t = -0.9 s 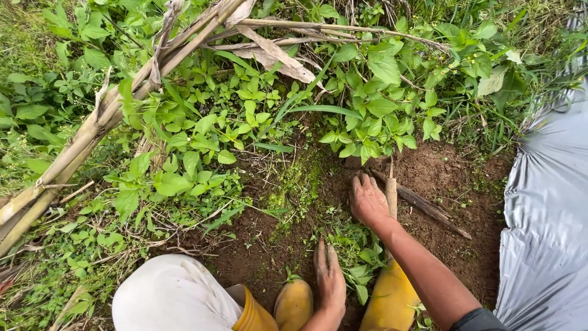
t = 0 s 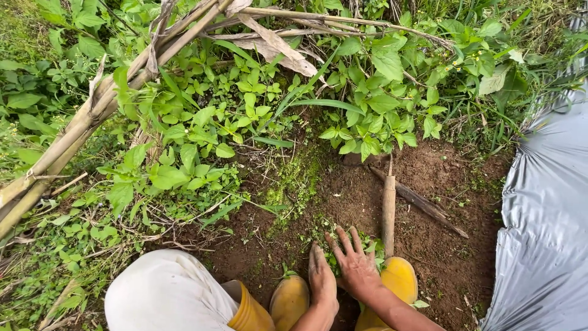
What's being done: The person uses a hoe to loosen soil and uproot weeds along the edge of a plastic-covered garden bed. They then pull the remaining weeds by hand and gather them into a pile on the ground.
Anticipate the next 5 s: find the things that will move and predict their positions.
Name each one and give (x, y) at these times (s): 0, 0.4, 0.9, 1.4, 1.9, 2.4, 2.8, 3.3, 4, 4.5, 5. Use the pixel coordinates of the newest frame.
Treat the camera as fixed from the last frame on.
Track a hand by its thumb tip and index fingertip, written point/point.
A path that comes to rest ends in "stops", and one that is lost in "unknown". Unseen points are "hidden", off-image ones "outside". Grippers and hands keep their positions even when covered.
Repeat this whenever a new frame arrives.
bunch of uprooted green weeds: (347, 250) (351, 267) (354, 266) (352, 242) (354, 239) (356, 251) (354, 256) (349, 264) (346, 257) (339, 239) (341, 253)
left hand: (315, 249)/(312, 242) (319, 251)/(313, 245) (319, 252)/(313, 245) (313, 246)/(305, 240) (310, 249)/(300, 245) (316, 246)/(312, 237) (321, 245)/(317, 234) (329, 254)/(325, 246) (327, 250)/(323, 242) (326, 243)/(316, 233) (330, 245)/(322, 241)
right hand: (342, 277)/(326, 236) (349, 270)/(332, 248) (342, 266)/(326, 248) (343, 241)/(309, 227) (335, 247)/(302, 239) (344, 256)/(322, 240) (357, 249)/(337, 237) (354, 282)/(339, 248) (369, 257)/(344, 239) (356, 259)/(351, 262) (374, 264)/(342, 238)

